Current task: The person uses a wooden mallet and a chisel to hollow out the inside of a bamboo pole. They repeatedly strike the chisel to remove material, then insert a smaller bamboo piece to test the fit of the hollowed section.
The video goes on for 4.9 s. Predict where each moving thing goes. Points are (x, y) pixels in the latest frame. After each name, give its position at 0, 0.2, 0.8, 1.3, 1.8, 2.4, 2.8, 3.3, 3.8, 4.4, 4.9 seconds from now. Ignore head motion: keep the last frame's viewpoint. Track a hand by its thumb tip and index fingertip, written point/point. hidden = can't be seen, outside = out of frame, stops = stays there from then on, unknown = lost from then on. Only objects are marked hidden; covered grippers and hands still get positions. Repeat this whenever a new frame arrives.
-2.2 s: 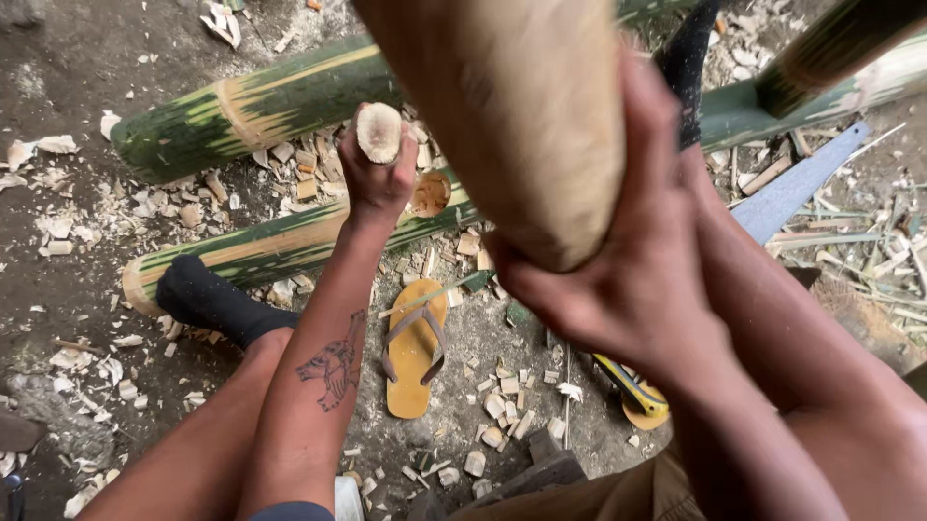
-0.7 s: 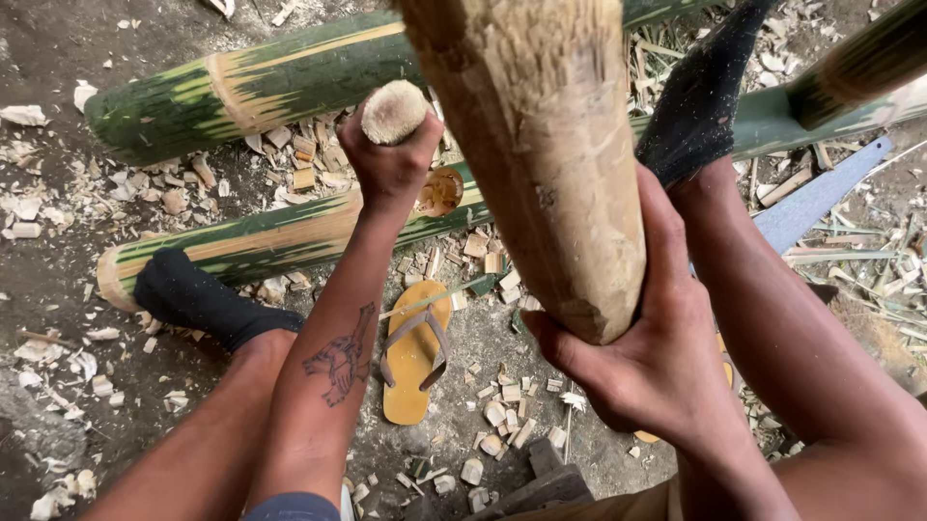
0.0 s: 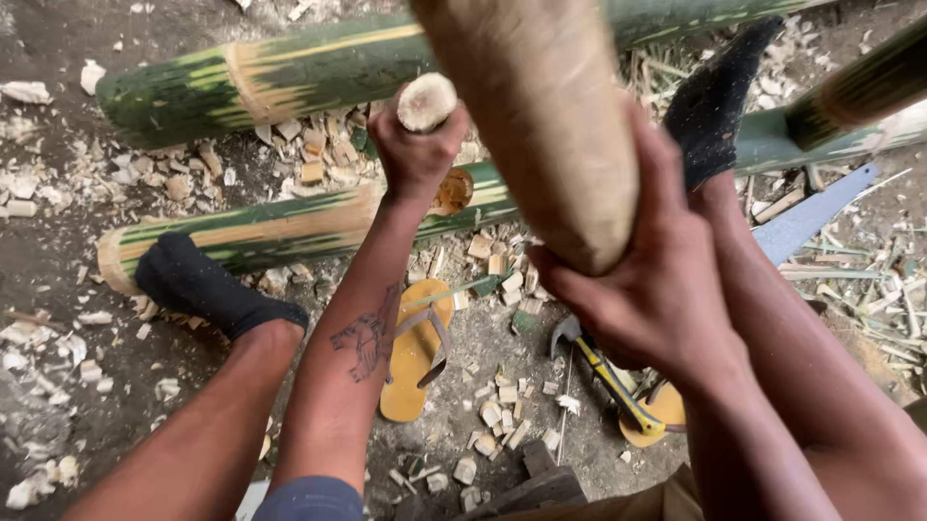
wooden club mallet: (547, 123) (476, 108) (627, 132) (497, 117) (518, 113) (507, 99) (613, 87) (571, 94) (467, 111) (547, 221) (542, 229)
wooden-handled chisel: (426, 116) (409, 108) (419, 105) (409, 119) (407, 112) (389, 89) (389, 96) (397, 141) (383, 173) (368, 207) (388, 165)
left hand: (454, 96)/(445, 90) (461, 95)/(449, 99) (455, 87)/(454, 82) (461, 83)/(452, 86) (457, 87)/(455, 98) (452, 83)/(448, 94) (444, 87)/(441, 78) (445, 104)/(450, 101) (447, 83)/(445, 92) (400, 182)/(397, 183) (431, 172)/(422, 161)
right hand: (557, 259)/(635, 115) (506, 222)/(541, 78) (569, 265)/(682, 110) (514, 239)/(551, 83) (521, 262)/(574, 122) (513, 233)/(559, 93) (532, 228)/(628, 57) (535, 243)/(594, 58) (487, 226)/(510, 66) (539, 311)/(584, 236) (538, 315)/(580, 253)

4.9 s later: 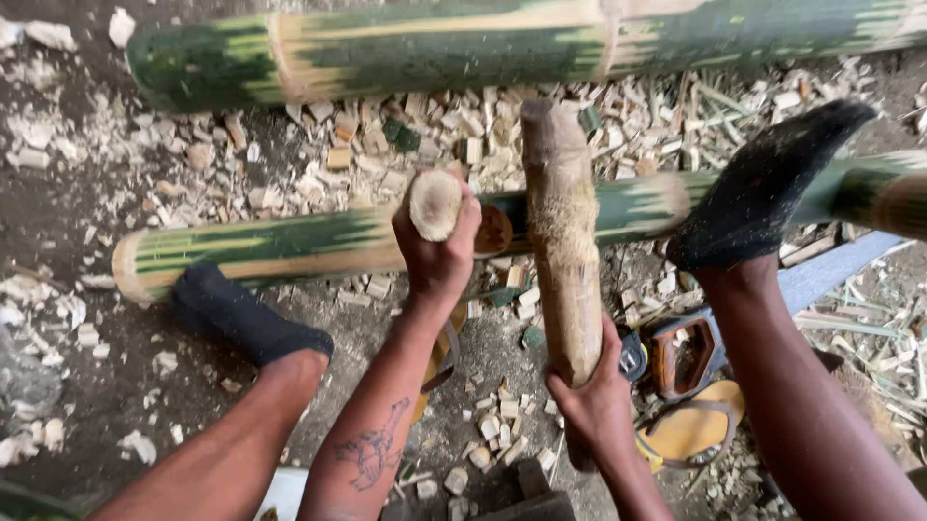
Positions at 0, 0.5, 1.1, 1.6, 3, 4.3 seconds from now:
wooden club mallet: (565, 268) (567, 260) (631, 278) (573, 289) (573, 289) (791, 279)
wooden-handled chisel: (437, 211) (421, 200) (505, 199) (529, 404) (540, 369) (540, 369)
short bamboo piece: hidden hidden hidden outside outside (538, 287)
left hand: (473, 205)/(465, 191) (453, 188)/(451, 187) (531, 199)/(529, 200) (593, 366)/(561, 353) outside (576, 370)/(517, 144)
right hand: (552, 373)/(610, 315) (554, 374)/(617, 318) (587, 372)/(639, 356) (646, 385)/(666, 370) outside outside/(814, 467)

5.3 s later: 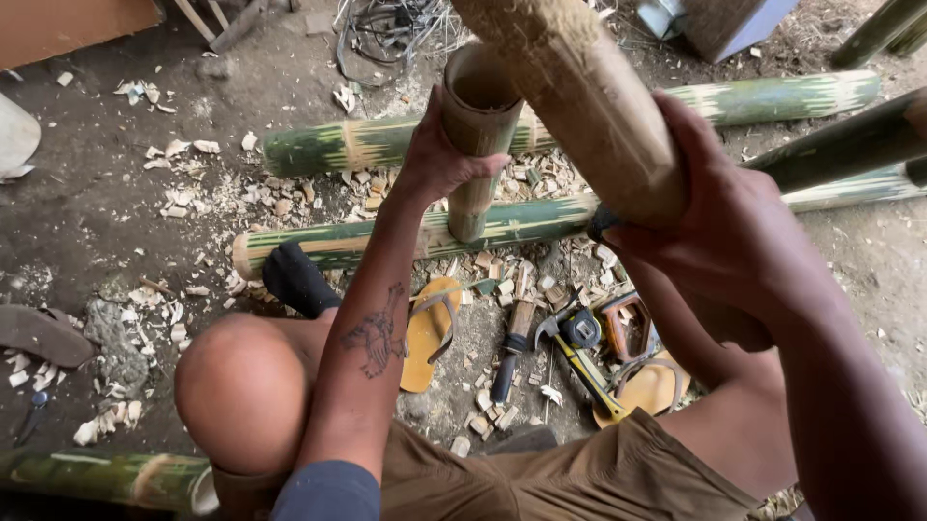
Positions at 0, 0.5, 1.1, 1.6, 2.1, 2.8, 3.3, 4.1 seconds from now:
wooden club mallet: (601, 123) (578, 127) (609, 176) (537, 323) stops
short bamboo piece: (478, 145) (474, 159) (475, 174) (483, 191) (445, 262) (673, 280) stops
left hand: (504, 181)/(456, 94) (503, 186)/(461, 107) (505, 219)/(463, 147) (509, 236)/(466, 177) (496, 263)/(458, 266) outside (885, 394)/(905, 379) (847, 325)/(858, 312)
right hand: (601, 248)/(640, 105) (609, 256)/(639, 117) (581, 271)/(648, 200) (550, 304)/(558, 291) (604, 279)/(601, 278) (823, 485)/(814, 480) (706, 453)/(705, 449) (743, 431)/(734, 444)

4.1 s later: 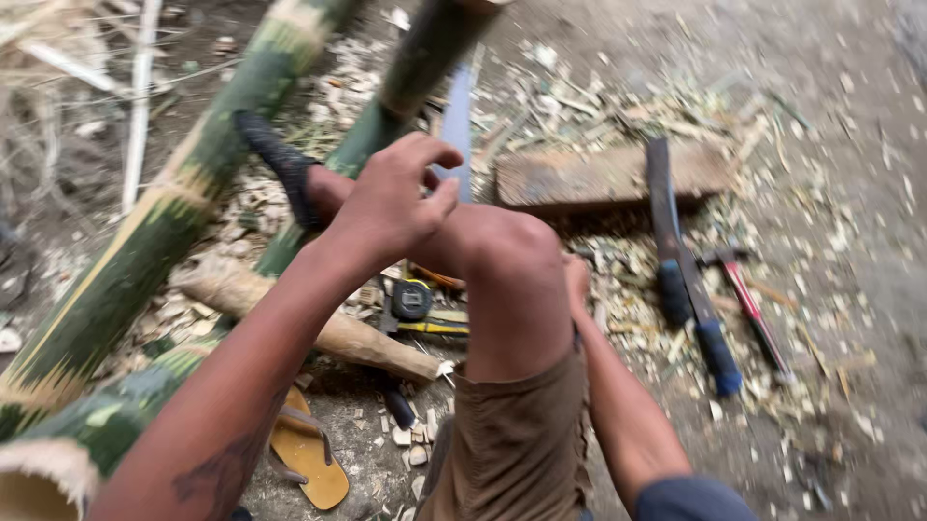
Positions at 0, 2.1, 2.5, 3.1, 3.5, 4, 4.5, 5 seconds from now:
short bamboo piece: (101, 427) hidden outside outside (11, 518) outside outside outside
right hand: (548, 248)/(553, 259) (205, 371)/(213, 367) (198, 366)/(206, 370) (198, 362)/(209, 364) (208, 356)/(214, 360) (182, 369)/(197, 366) (204, 383)/(202, 387) (174, 342)/(167, 345)

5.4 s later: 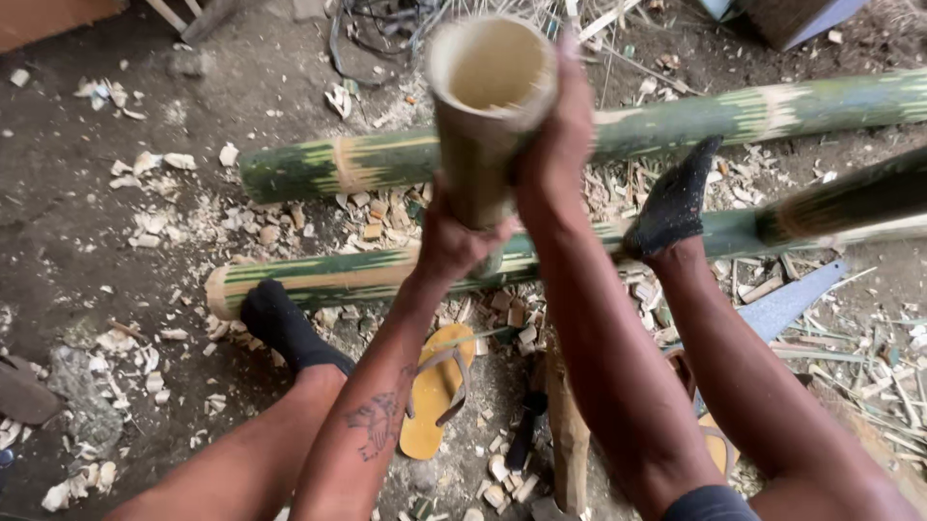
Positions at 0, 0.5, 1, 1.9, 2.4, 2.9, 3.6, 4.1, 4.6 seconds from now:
wooden club mallet: (568, 412) (568, 412) (568, 412) (556, 281) (534, 233) (520, 189) (519, 199) (512, 196) (505, 198)
wooden-handled chisel: (527, 412) (527, 412) (489, 409) (503, 379) (461, 250) (445, 202) (462, 204) (438, 206) (453, 214)
short bamboo piece: (482, 152) (597, 197) (456, 387) (486, 402) stops
left hand: (510, 223)/(468, 162) (599, 270)/(548, 213) (484, 379)/(438, 364) (527, 377)/(516, 367) (490, 246)/(497, 236) (537, 212)/(526, 199) (550, 222)/(530, 194) (542, 212)/(523, 191) (555, 219)/(535, 210)
right hand: (574, 63)/(545, 61) (752, 197)/(748, 192) (582, 194)/(600, 187) (568, 354)/(603, 293) (561, 348)/(587, 316) (579, 334)/(619, 271) (579, 320)/(610, 271) (569, 326)/(603, 274) (563, 328)/(601, 275)

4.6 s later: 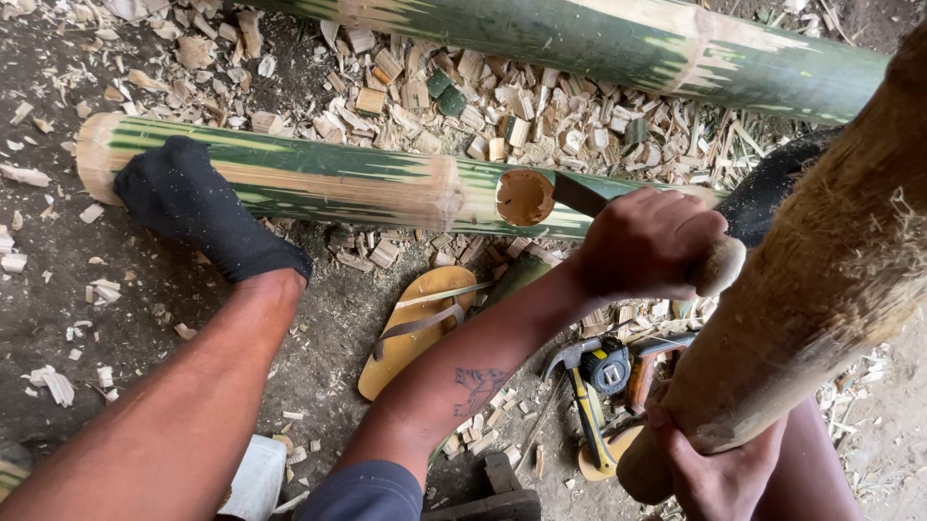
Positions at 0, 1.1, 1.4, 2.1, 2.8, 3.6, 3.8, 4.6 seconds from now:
wooden club mallet: (818, 275) (761, 220) (757, 236) (853, 273) (709, 268) (795, 286) (716, 232) (754, 208)
wooden-handled chisel: (659, 234) (606, 199) (627, 195) (631, 171) (523, 156) (534, 167) (518, 150) (457, 137)
left hand: (724, 256)/(708, 232) (712, 204)/(667, 185) (712, 200)/(665, 174) (691, 136)/(640, 96) (556, 142)/(552, 119) (569, 158)/(563, 147) (564, 138)/(562, 132) (511, 132)/(482, 97)
right hand: (658, 417)/(742, 365) (663, 392)/(768, 348) (650, 379)/(752, 339) (703, 402)/(786, 356) (655, 394)/(753, 306) (715, 415)/(854, 312) (700, 393)/(833, 271) (750, 379)/(912, 268)

